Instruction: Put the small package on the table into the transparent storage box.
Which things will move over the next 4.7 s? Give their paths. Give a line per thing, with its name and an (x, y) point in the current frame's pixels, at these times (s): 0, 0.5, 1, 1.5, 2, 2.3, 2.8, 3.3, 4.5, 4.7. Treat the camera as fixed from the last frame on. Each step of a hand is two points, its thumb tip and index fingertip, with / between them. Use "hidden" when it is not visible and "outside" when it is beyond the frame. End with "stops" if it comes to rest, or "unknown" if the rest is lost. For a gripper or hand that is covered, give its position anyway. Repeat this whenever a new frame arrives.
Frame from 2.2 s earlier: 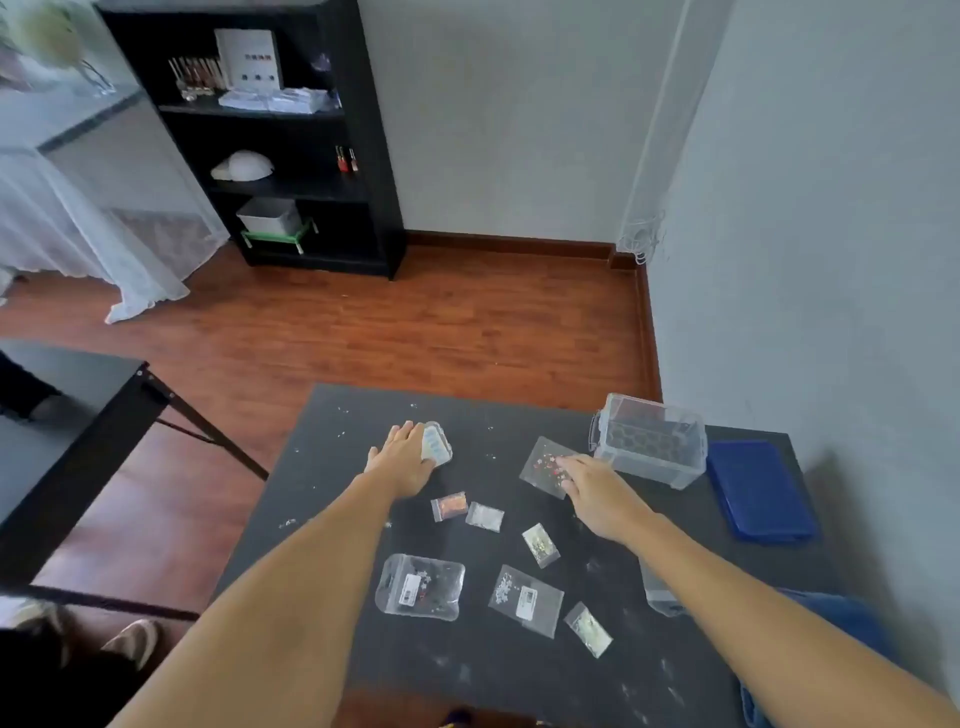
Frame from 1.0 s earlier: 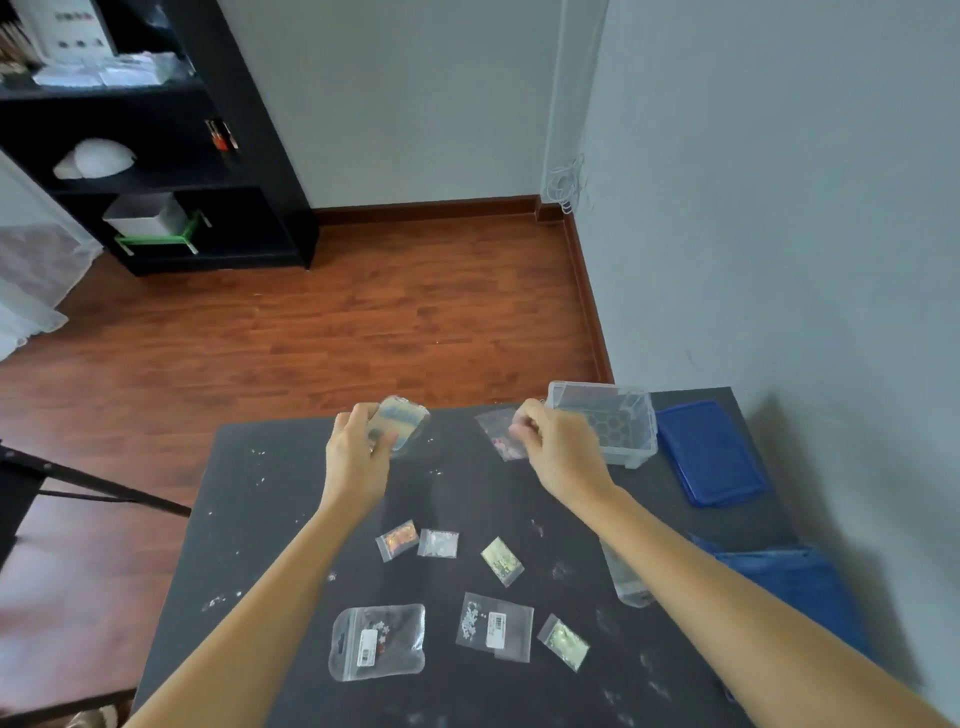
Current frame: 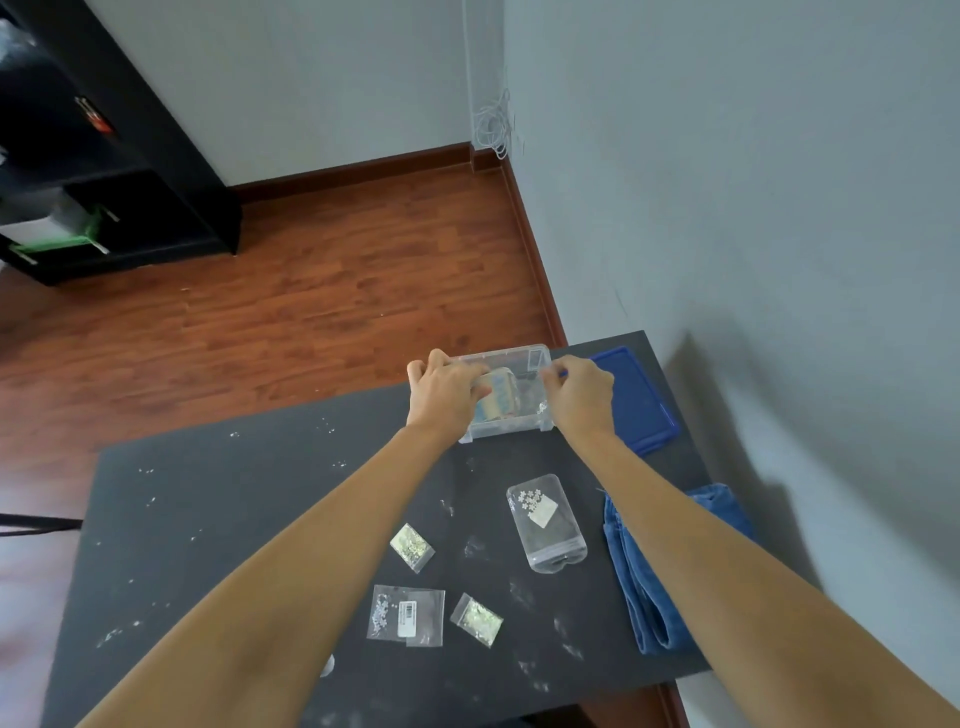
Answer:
clear pouch of white beads: (546, 522) (546, 522) (546, 522) (541, 515) (553, 460) (515, 346) hidden hidden hidden hidden
rounded clear pouch with label: (327, 665) (327, 665) (327, 665) (327, 665) (327, 665) (327, 665) (327, 665) (327, 665) (306, 526) (292, 521)
small bag of orange beads: (300, 541) (300, 541) (300, 541) (300, 541) (300, 541) (300, 541) (300, 541) (300, 541) (297, 537) (281, 532)
left hand: (480, 377)/(488, 367) (415, 454)/(416, 430) (409, 547)/(420, 513) (407, 543)/(410, 535) (477, 406)/(465, 406) (479, 405)/(477, 401) (270, 571)/(272, 556) (290, 674)/(290, 603) (303, 555)/(285, 546) (275, 540)/(271, 545)
right hand: (551, 365)/(551, 372) (562, 384)/(577, 370) (532, 545)/(581, 507) (530, 541)/(572, 508) (588, 465)/(573, 477) (553, 355)/(543, 353) (487, 479)/(479, 474) (478, 621)/(484, 598) (356, 552)/(365, 525) (359, 546)/(360, 525)

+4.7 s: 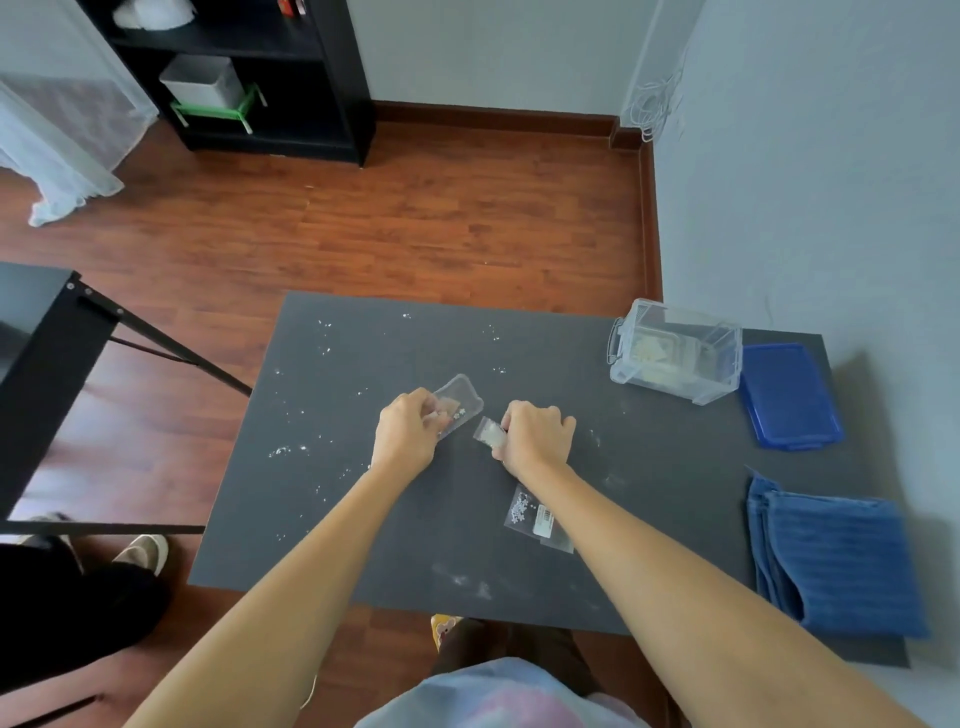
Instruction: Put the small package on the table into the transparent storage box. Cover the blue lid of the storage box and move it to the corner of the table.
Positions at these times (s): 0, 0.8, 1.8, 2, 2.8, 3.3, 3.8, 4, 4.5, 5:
rounded clear pouch with label: (456, 404) (696, 327) hidden hidden hidden hidden hidden hidden hidden hidden
small bag of orange beads: (444, 410) (665, 332) hidden hidden hidden hidden hidden hidden hidden hidden
small bag of white beads: (490, 434) (763, 343) hidden hidden hidden hidden hidden hidden hidden hidden
rectangular zip bag with label: (538, 519) (538, 519) (544, 523) (561, 487) hidden hidden hidden hidden hidden hidden
transparent storage box: (677, 351) (677, 351) (668, 358) (668, 357) (675, 361) (672, 360) (657, 375) (657, 374) (656, 372) (758, 361)
blue plastic lid: (787, 395) (787, 395) (787, 395) (787, 395) (787, 395) (786, 336) (662, 351) (670, 354) (673, 353) (783, 341)
left hand: (438, 415)/(434, 418) (664, 319)/(663, 327) (530, 529)/(534, 490) (538, 493)/(542, 487) (638, 346)/(626, 302) (635, 312)/(633, 299) (643, 339)/(645, 320) (639, 344)/(606, 320) (628, 343)/(622, 355) (731, 337)/(736, 346)
right hand: (503, 446)/(507, 428) (771, 343)/(757, 361) (732, 358)/(735, 341) (730, 360)/(733, 343) (771, 370)/(772, 360) (762, 377)/(822, 324) (681, 400)/(683, 308) (698, 372)/(750, 337) (720, 364)/(751, 351) (844, 352)/(837, 359)

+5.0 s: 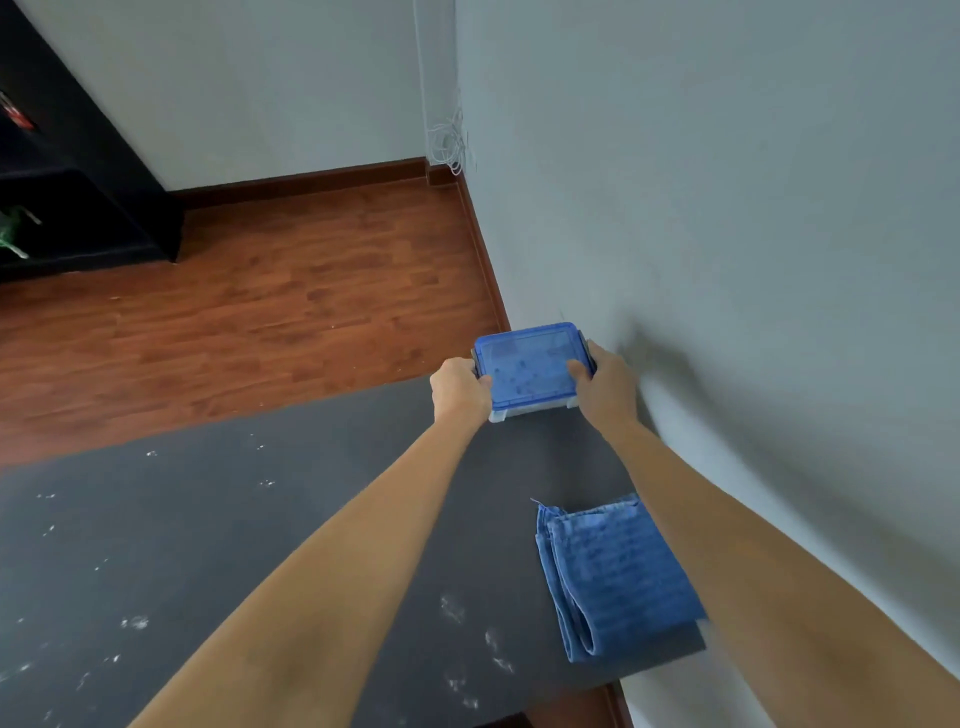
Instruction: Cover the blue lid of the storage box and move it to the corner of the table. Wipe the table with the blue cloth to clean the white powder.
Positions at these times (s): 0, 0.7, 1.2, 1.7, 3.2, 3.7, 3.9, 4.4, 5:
blue cloth: (618, 578) (618, 578) (450, 562) (472, 523) (450, 563) (361, 565) outside (148, 681) outside
left hand: (478, 381)/(476, 392) (372, 456)/(370, 427) (285, 587)/(261, 543) (286, 588)/(261, 544) outside outside outside outside outside
right hand: (577, 366)/(576, 372) (607, 454)/(623, 425) (395, 569)/(422, 508) (419, 512)/(460, 464) (402, 549)/(435, 494) (311, 575)/(324, 516) outside (91, 713)/(99, 642) outside

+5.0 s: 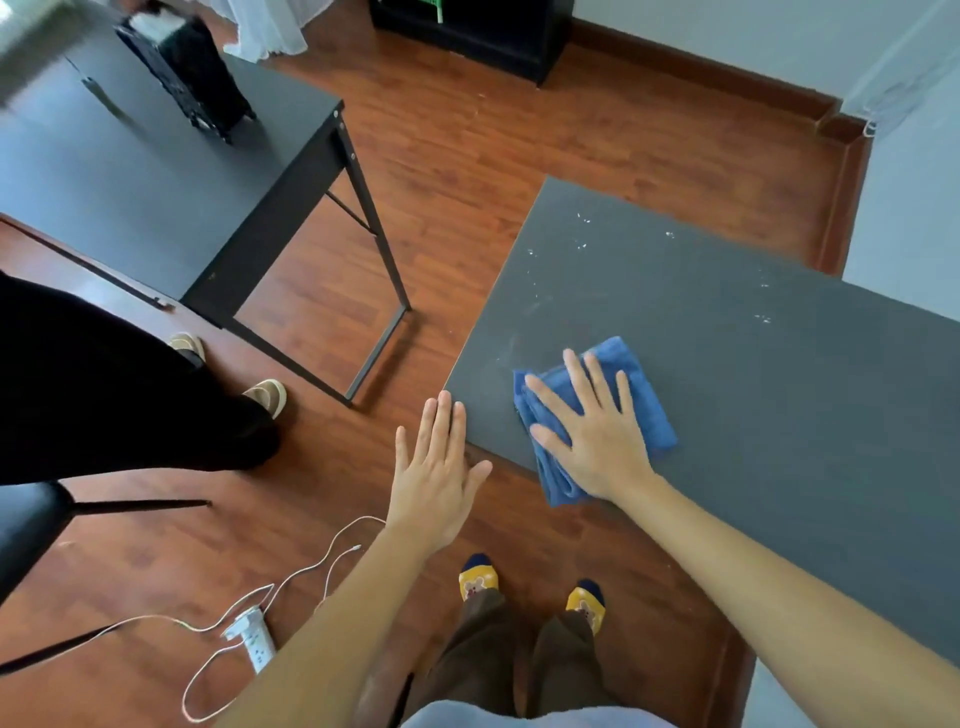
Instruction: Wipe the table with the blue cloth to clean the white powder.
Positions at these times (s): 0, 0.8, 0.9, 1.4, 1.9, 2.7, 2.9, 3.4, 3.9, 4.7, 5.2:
blue cloth: (593, 419) (702, 397) (599, 361) (663, 411) (809, 483) (812, 533) (732, 506) (738, 489) (769, 432) (697, 369) (616, 357)
left hand: (484, 456)/(454, 402) (491, 463)/(457, 403) (487, 464)/(454, 404) (489, 465)/(455, 405) (490, 463)/(457, 405) (497, 446)/(462, 396) (498, 447)/(460, 397) (498, 447)/(461, 396) (505, 433)/(463, 387) (516, 396)/(461, 372) (511, 392)/(459, 369)
right hand: (542, 425)/(540, 379) (653, 374)/(674, 339) (548, 351)/(562, 312) (614, 389)/(641, 354) (766, 436)/(808, 418) (750, 507)/(773, 459) (648, 486)/(694, 436) (703, 461)/(738, 430) (751, 408)/(790, 401) (659, 380)/(646, 341) (591, 379)/(565, 347)

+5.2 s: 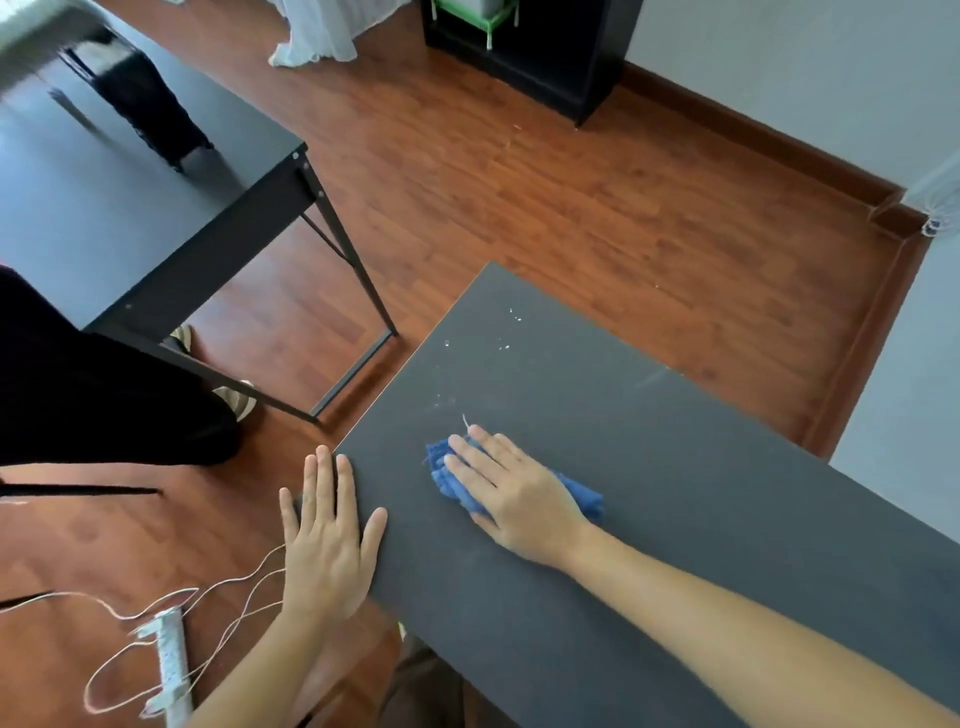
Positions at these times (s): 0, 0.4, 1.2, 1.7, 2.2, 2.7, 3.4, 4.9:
blue cloth: (510, 483) (538, 438) (515, 304) (686, 412) (540, 445) (583, 487) (447, 642) (715, 619)
left hand: (376, 506)/(336, 462) (373, 505)/(338, 460) (373, 506)/(338, 459) (371, 507)/(337, 458) (373, 512)/(337, 463) (365, 515)/(344, 457) (341, 522)/(340, 464) (576, 516)/(556, 447)
right hand: (474, 504)/(457, 460) (500, 441)/(503, 397) (487, 293)/(505, 261) (662, 384)/(692, 364) (501, 434)/(515, 391) (555, 451)/(584, 420) (410, 612)/(426, 561) (654, 589)/(672, 547)

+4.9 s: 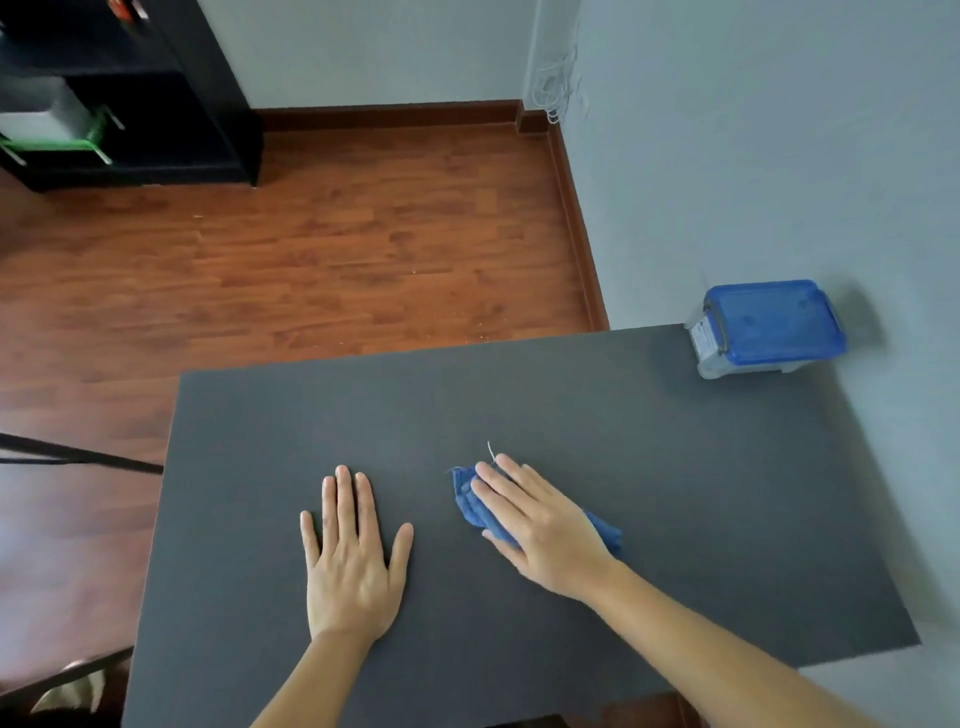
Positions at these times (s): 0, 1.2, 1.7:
blue cloth: (533, 510) (801, 538) (801, 538)
left hand: (399, 525)/(352, 483) (406, 526)/(364, 482) (420, 537)/(387, 490)
right hand: (492, 525)/(487, 482) (566, 532)/(580, 472) (501, 510)/(520, 454)

